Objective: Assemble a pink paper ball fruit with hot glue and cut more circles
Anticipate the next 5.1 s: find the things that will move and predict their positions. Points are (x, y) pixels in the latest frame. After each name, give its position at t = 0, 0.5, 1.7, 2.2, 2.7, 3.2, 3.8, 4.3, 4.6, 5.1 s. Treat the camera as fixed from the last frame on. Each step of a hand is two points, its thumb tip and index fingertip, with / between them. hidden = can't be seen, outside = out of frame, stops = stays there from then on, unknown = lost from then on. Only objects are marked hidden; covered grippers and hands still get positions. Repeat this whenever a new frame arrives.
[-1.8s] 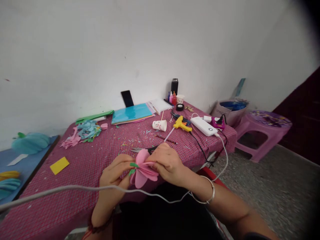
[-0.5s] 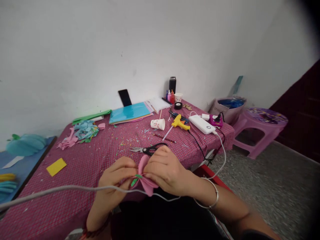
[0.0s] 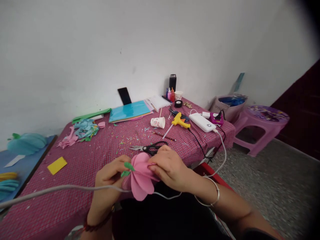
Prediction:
pink paper ball fruit: (141, 175) (142, 171) (147, 174) (152, 179) (150, 172) (150, 177) (148, 176) (148, 173) (145, 170) (148, 170)
left hand: (134, 174)/(133, 175) (140, 173)/(143, 168) (143, 170)/(144, 177) (146, 176)/(149, 179) (132, 176)/(132, 183) (137, 165)/(138, 158) (145, 171)/(149, 177) (144, 166)/(142, 172) (140, 160)/(140, 166) (140, 161)/(142, 162)
right hand: (149, 168)/(147, 170) (146, 169)/(154, 169) (153, 167)/(149, 171) (158, 171)/(151, 173) (159, 165)/(154, 168) (159, 169)/(154, 174) (160, 169)/(154, 169) (148, 168)/(145, 160) (146, 160)/(149, 164) (147, 155)/(147, 159)

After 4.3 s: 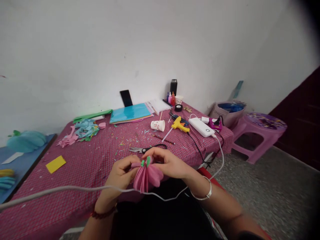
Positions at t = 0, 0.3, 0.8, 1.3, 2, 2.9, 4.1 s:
pink paper ball fruit: (146, 174) (144, 171) (146, 171) (151, 157) (147, 156) (143, 152) (143, 151)
left hand: (143, 167)/(140, 173) (139, 161)/(139, 167) (139, 162)/(141, 163) (130, 163)/(130, 161) (140, 159)/(142, 162) (137, 157)/(139, 160) (138, 157)/(141, 159)
right hand: (147, 169)/(144, 161) (145, 161)/(148, 165) (146, 157)/(146, 160) (156, 149)/(154, 152) (154, 151)/(152, 150) (153, 156)/(152, 155) (151, 153)/(147, 155)

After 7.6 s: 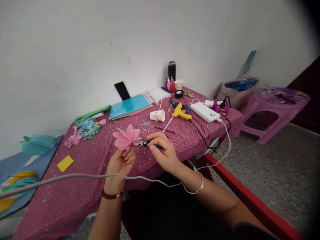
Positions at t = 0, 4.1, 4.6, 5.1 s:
pink paper ball fruit: (126, 138) hidden hidden (58, 130)
pile of blue and pink paper scraps: (85, 131) (81, 130) (84, 135) (90, 141)
right hand: (151, 145)/(149, 148) (79, 128)/(79, 120) (86, 136)/(81, 131) (98, 142)/(88, 131)

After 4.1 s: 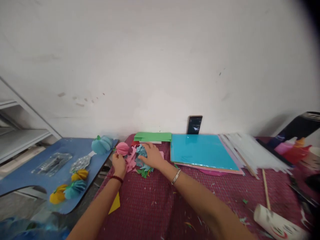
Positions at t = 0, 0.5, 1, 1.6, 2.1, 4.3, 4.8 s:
pink paper ball fruit: hidden hidden (124, 163) (116, 165) (136, 152) (138, 155) (138, 155)
pile of blue and pink paper scraps: (139, 160) (140, 169) (147, 195) (156, 202) stops
right hand: (139, 157)/(142, 144) (141, 172)/(138, 161) (157, 208)/(148, 174) (142, 173)/(144, 172) (147, 177)/(146, 178) outside unknown

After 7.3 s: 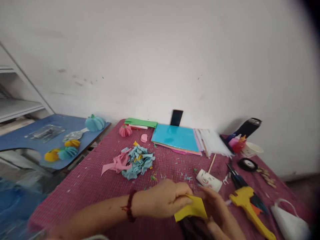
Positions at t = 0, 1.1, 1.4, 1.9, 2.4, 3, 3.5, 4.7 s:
folded yellow paper: (191, 209) (176, 194) (171, 187) (170, 188) (167, 197) (168, 189) (174, 196) (141, 133)
left hand: (189, 199)/(188, 205) (162, 188)/(164, 182) (164, 187)/(167, 182) (166, 189)/(165, 187) (164, 186)/(160, 181) (166, 184)/(163, 182) (162, 184)/(163, 192) (148, 131)/(146, 128)

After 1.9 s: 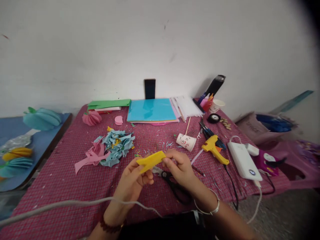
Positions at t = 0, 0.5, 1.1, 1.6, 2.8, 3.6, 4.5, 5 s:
folded yellow paper: (151, 161) (152, 170) (151, 161) (157, 164) (113, 116) (120, 120) (116, 118) (114, 116)
small pink paper cutout: (118, 120) (118, 120) (118, 120) (118, 120) (118, 120) hidden hidden (114, 111)
left hand: (146, 165)/(146, 162) (145, 162)/(141, 159) (148, 159)/(145, 158) (144, 161)/(147, 166) (120, 112)/(118, 110) (125, 118)/(116, 113) (122, 120)/(119, 117) (116, 111)/(114, 111)
right hand: (163, 159)/(161, 165) (156, 164)/(153, 161) (152, 158)/(151, 154) (155, 158)/(153, 153) (156, 153)/(157, 156) stops

